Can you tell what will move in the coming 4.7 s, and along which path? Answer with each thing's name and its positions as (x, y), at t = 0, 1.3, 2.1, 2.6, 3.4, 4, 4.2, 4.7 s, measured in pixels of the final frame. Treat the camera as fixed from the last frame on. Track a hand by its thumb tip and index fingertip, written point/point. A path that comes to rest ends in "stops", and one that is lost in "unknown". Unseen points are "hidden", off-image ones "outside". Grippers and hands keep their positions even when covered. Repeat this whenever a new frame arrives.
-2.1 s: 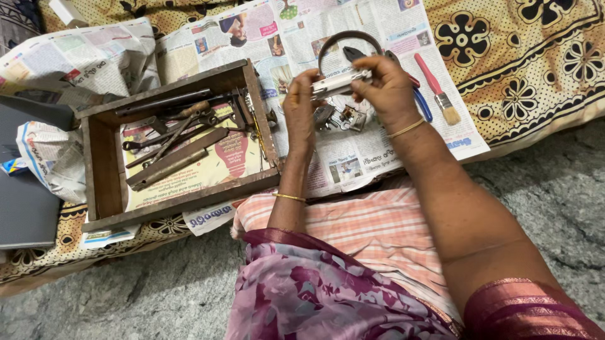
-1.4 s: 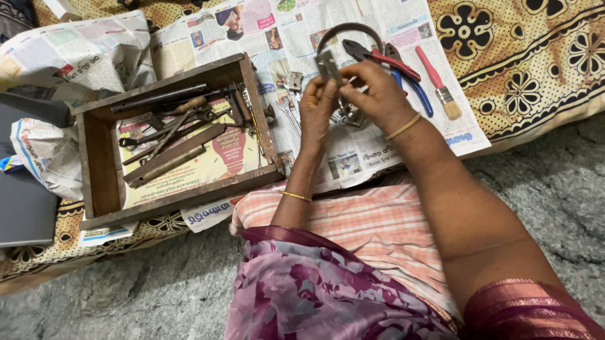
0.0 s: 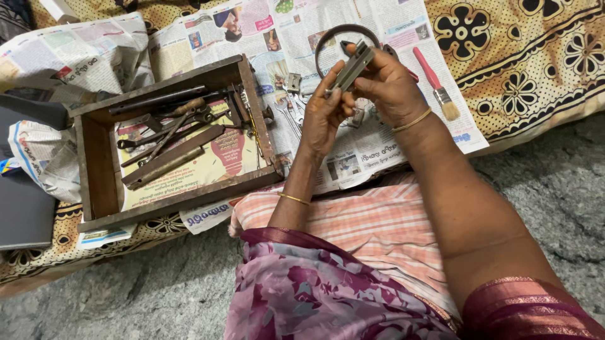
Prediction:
metal sliding door bolt: (350, 70) (345, 92) (348, 87) (343, 92) (335, 62) (340, 57) (344, 55) (330, 57)
left hand: (342, 90)/(342, 65) (337, 91)/(346, 113) (342, 91)/(358, 86) (331, 89)/(349, 86) (323, 71)/(333, 59) (328, 66)/(343, 63) (337, 74)/(347, 65) (324, 72)/(333, 62)
right hand: (356, 81)/(348, 55) (353, 82)/(342, 63) (354, 75)/(352, 59) (347, 85)/(339, 68) (343, 65)/(338, 46) (337, 55)/(336, 45) (344, 53)/(341, 44) (340, 73)/(332, 55)

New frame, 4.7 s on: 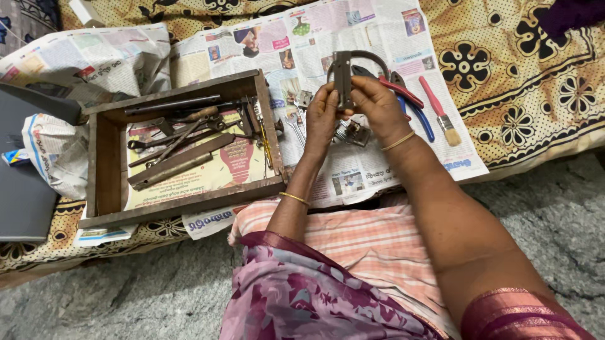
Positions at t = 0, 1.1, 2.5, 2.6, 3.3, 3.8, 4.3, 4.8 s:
metal sliding door bolt: (342, 79) (361, 93) (352, 92) (354, 93) (349, 94) (306, 84) (289, 87) (279, 86)
left hand: (335, 92)/(344, 84) (356, 105)/(354, 96) (351, 101)/(347, 99) (352, 100)/(349, 100) (347, 101)/(343, 100) (305, 89)/(302, 88) (285, 89)/(284, 89) (273, 90)/(273, 89)
right hand: (350, 93)/(344, 77) (369, 80)/(370, 78) (363, 84)/(360, 80) (366, 81)/(362, 81) (359, 86)/(356, 87) (357, 93)/(353, 92) (329, 129)/(330, 123) (321, 148)/(317, 138)

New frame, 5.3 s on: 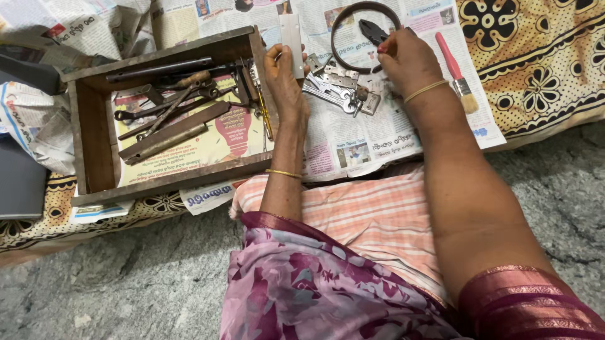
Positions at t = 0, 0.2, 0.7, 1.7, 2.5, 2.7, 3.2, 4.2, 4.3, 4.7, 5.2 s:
metal sliding door bolt: (291, 45) (294, 45) (300, 50) (304, 49) (336, 54) (336, 52) (338, 45) (337, 46) (338, 46) (337, 48) (340, 53)
left hand: (285, 49)/(283, 47) (289, 50)/(287, 46) (294, 53)/(293, 49) (300, 55)/(296, 47) (329, 58)/(328, 49) (331, 56)/(328, 47) (344, 59)/(333, 45) (339, 58)/(331, 46) (340, 59)/(332, 48) (338, 61)/(333, 51) (335, 56)/(333, 50)
right hand: (381, 56)/(384, 52) (368, 63)/(371, 59) (328, 72)/(314, 52) (323, 69)/(326, 68) (362, 23)/(364, 15) (361, 22)/(363, 15) (365, 22)/(370, 17) (361, 36)/(366, 35) (361, 34)/(364, 33) (358, 45)/(366, 40) (363, 40)/(368, 39)

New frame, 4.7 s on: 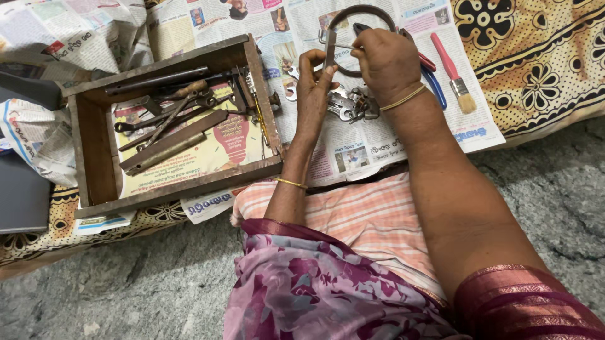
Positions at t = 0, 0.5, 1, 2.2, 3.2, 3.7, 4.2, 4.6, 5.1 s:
metal sliding door bolt: (330, 54) (333, 59) (334, 57) (338, 54) (317, 54) (317, 46) (316, 53) (308, 52) (318, 46)
thin metal nail: (343, 46) (344, 46) (346, 45) (348, 46) (326, 72) (327, 74) (325, 74) (329, 70) (331, 72)
left hand: (332, 67)/(326, 57) (328, 62)/(326, 56) (333, 62)/(330, 55) (339, 67)/(334, 59) (302, 60)/(305, 43) (313, 58)/(310, 42) (306, 56)/(306, 42) (297, 58)/(297, 42) (315, 56)/(314, 40)
right hand: (350, 50)/(357, 46) (354, 46)/(360, 45) (357, 43)/(361, 45) (359, 44)/(361, 41) (337, 71)/(341, 64) (334, 74)/(343, 71) (335, 74)/(343, 71) (337, 70)/(343, 67) (339, 70)/(346, 70)

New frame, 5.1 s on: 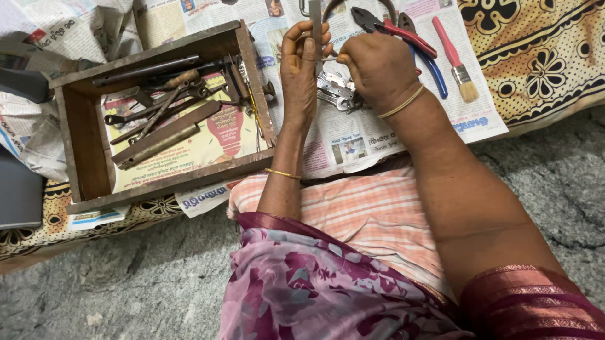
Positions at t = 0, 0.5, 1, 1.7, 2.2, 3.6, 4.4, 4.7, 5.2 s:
metal sliding door bolt: (316, 30) (318, 32) (318, 51) (322, 54) (335, 48) (325, 60) (340, 38) (338, 42) (331, 38)
thin metal nail: (329, 59) (332, 59) (341, 39) (335, 50) hidden hidden hidden hidden hidden
left hand: (312, 42)/(311, 24) (318, 43)/(305, 18) (310, 47)/(308, 27) (322, 52)/(311, 31) (334, 52)/(322, 20) (296, 46)/(326, 23) (336, 51)/(335, 47) (334, 51)/(335, 48) (329, 49)/(325, 40)
right hand: (338, 56)/(345, 56) (342, 55)/(349, 57) (348, 41)/(351, 39) (340, 54)/(338, 44) (339, 54)/(345, 44) (335, 63)/(334, 65) (348, 49)/(349, 45) (349, 51)/(347, 46) (345, 59)/(344, 39)

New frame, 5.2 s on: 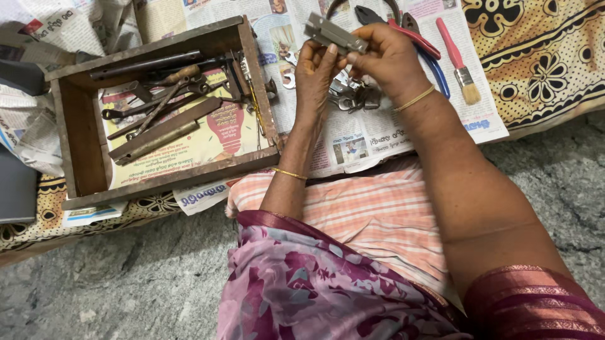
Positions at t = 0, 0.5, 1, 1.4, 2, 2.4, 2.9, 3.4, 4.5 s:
metal sliding door bolt: (336, 36) (337, 41) (339, 42) (338, 44) (343, 43) (317, 62) (328, 66) (326, 58) (348, 75)
left hand: (333, 47)/(329, 38) (334, 46)/(319, 24) (335, 47)/(321, 20) (331, 47)/(322, 24) (332, 49)/(326, 15) (295, 45)/(327, 37) (305, 47)/(337, 52) (304, 49)/(335, 53) (332, 55)/(360, 78)
right hand: (349, 57)/(349, 37) (358, 49)/(358, 31) (366, 42)/(359, 31) (375, 32)/(357, 32) (383, 33)/(367, 36) (341, 80)/(345, 48) (332, 109)/(338, 30) (328, 87)/(343, 37) (360, 34)/(351, 34)

